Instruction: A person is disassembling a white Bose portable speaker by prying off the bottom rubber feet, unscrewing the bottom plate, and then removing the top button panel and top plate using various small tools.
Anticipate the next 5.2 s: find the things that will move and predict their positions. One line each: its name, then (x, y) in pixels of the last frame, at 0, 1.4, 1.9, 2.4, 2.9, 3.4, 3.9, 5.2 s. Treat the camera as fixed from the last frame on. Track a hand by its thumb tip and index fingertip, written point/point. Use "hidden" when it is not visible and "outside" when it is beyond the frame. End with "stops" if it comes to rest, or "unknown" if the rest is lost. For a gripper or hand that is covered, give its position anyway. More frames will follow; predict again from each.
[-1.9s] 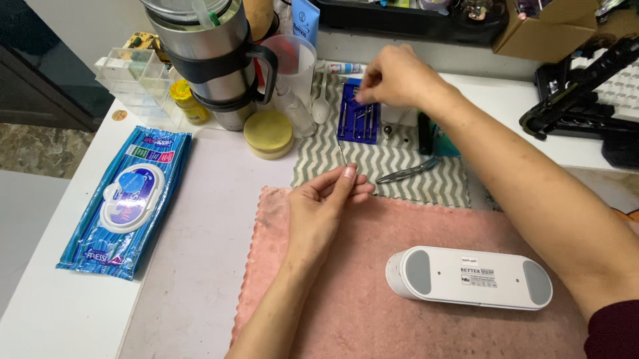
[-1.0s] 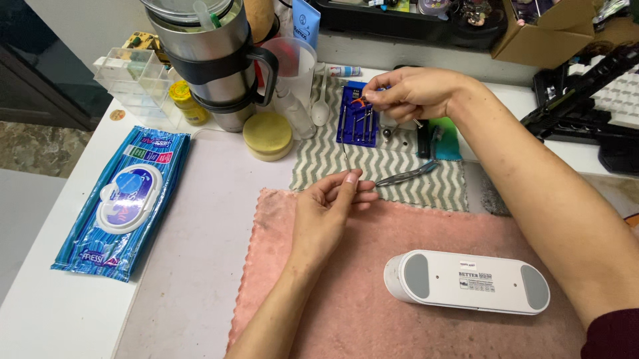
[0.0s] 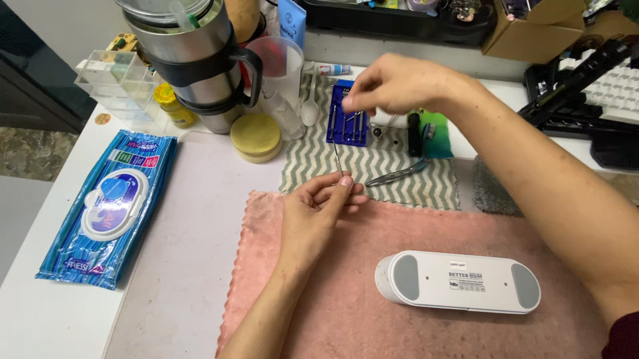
right hand: (343, 107)/(350, 114) (356, 92)/(358, 100) (362, 100)/(354, 100) (364, 102)/(361, 100) (369, 96)/(368, 93) (358, 103)/(365, 97) (372, 94)/(362, 98) (367, 93)/(356, 91)

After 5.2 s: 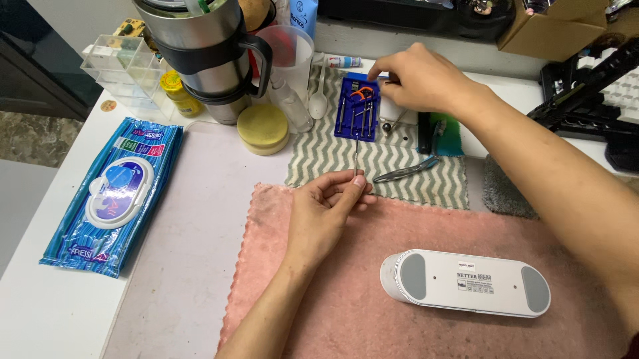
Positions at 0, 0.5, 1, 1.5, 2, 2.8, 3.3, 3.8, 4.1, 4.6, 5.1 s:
thin silver precision screwdriver: (356, 161) (353, 161) (368, 101) (359, 114) stops
silver precision screwdriver with dark tip: hidden hidden hidden hidden (394, 89) (445, 161) (498, 236) (483, 265) (479, 265) (480, 279) hidden
left hand: (361, 180)/(364, 175) (364, 179)/(365, 172) (365, 184)/(363, 171) (369, 187)/(366, 176) (370, 187)/(369, 178) (378, 197)/(382, 189) (410, 243)/(421, 237) (444, 316)/(450, 280) (444, 317)/(450, 280) (457, 307)/(463, 271) (457, 276)/(468, 276)
right hand: (379, 88)/(368, 86) (348, 137)/(352, 151) (368, 83)/(368, 77) (356, 100)/(358, 93) (410, 92)/(391, 89) (388, 124)/(364, 109) (481, 245)/(468, 237) (468, 272)/(459, 271) (461, 275)/(458, 264) (470, 273)/(474, 237) (472, 277)/(467, 256)

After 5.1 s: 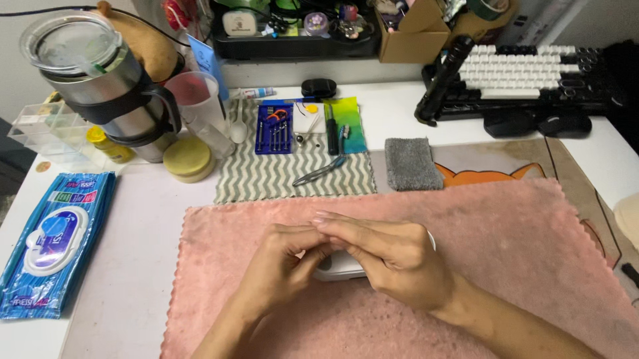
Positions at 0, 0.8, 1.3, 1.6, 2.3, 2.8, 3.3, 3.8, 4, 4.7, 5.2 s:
silver precision screwdriver with dark tip: hidden hidden hidden (332, 247) hidden hidden (440, 217) (434, 230) (428, 231) (419, 238) (418, 238)
left hand: (339, 246)/(349, 244) (342, 246)/(344, 250) (342, 247)/(331, 236) (339, 284)/(332, 230) (341, 257)/(342, 248) (345, 256)/(344, 249) (347, 252)/(346, 249) (339, 233)/(333, 233) (330, 226)/(326, 223) (307, 207)/(309, 203) (316, 214)/(315, 201)
right hand: (342, 241)/(323, 223) (347, 244)/(324, 222) (332, 250)/(321, 221) (327, 247)/(320, 222) (330, 244)/(324, 213) (346, 242)/(337, 206) (437, 224)/(443, 197) (432, 234)/(436, 208) (426, 236)/(429, 208) (409, 238)/(416, 217) (413, 237)/(420, 216)

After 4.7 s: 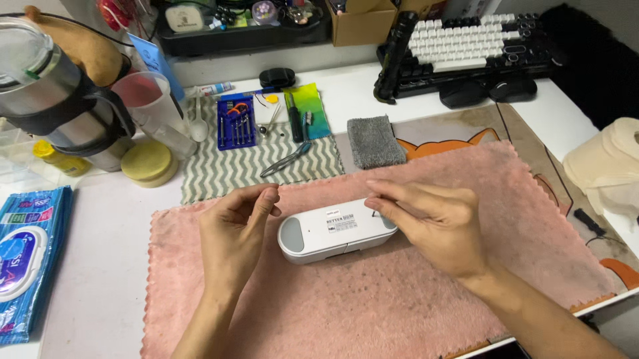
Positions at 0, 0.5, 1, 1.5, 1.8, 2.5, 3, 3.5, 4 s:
silver precision screwdriver with dark tip: (379, 204) (379, 205) (383, 204) (376, 212) stops
left hand: (273, 193)/(275, 188) (283, 198)/(282, 186) (271, 195)/(268, 173) (329, 206)/(321, 198) (348, 220)/(340, 219) stops
right hand: (371, 206)/(374, 185) (376, 206)/(379, 184) (383, 200)/(374, 186) (379, 209)/(385, 207) (365, 208)/(392, 213) (405, 200)/(402, 208) (364, 214)/(423, 203) (385, 214)/(406, 203) (409, 200)/(407, 211)

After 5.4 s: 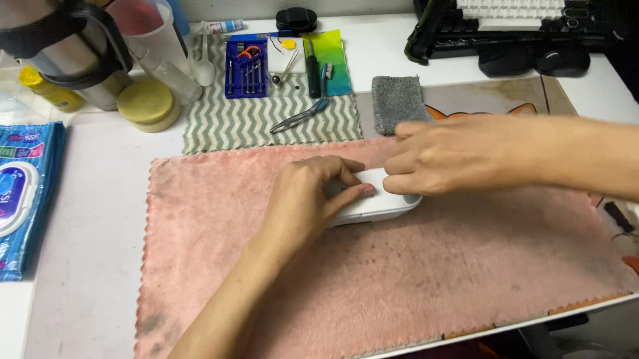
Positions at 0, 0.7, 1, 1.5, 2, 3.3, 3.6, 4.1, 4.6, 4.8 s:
left hand: (370, 191)/(355, 191) (367, 190)/(361, 189) (375, 194)/(375, 190) (399, 199)/(393, 189) (391, 197)/(391, 190) (398, 195)/(392, 186) (404, 188)/(395, 183) (390, 163)/(391, 163) (390, 156)/(392, 158) (392, 160)/(395, 161)
right hand: (420, 166)/(429, 186) (412, 185)/(409, 194) (402, 187)/(402, 191) (412, 176)/(387, 185) (396, 186)/(393, 185) (403, 176)/(394, 185) (393, 54)/(368, 52) (295, 60)/(298, 56) (295, 70)/(296, 72) (296, 69)/(297, 73)

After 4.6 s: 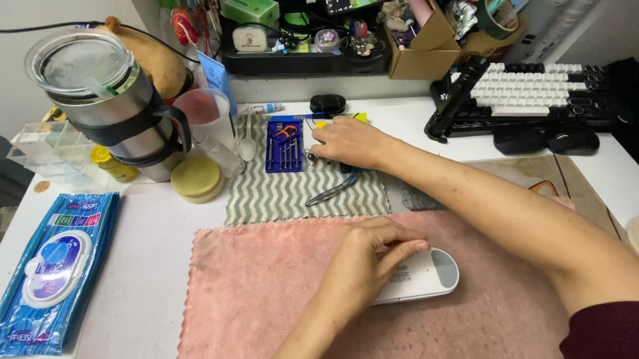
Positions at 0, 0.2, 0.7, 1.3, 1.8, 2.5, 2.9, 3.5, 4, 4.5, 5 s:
silver precision screwdriver with dark tip: hidden hidden hidden (396, 117) (382, 159) (393, 159) (417, 133) (405, 112) (383, 120) (394, 133) (336, 189)
small dark round magnet: (310, 156) (312, 155) (359, 152) (358, 153) (344, 204) hidden hidden hidden hidden hidden hidden
slim silver metal rod tool: hidden hidden hidden (358, 159) (345, 204) (369, 177) (383, 162) (370, 153) hidden hidden hidden
left hand: (426, 244)/(427, 244) (429, 249)/(431, 247) (424, 250)/(428, 242) (385, 211)/(383, 197) (337, 191)/(338, 194) (329, 190)/(327, 193) (309, 184)/(309, 188) stops
right hand: (326, 147)/(327, 149) (326, 147)/(327, 150) (380, 134)/(372, 143) (375, 140)/(363, 145) (351, 192)/(350, 195) (370, 185)/(367, 195) (388, 155)/(377, 163) (377, 144)/(370, 147) (359, 148)/(348, 151) (361, 154)/(353, 152) (318, 200)/(315, 189)

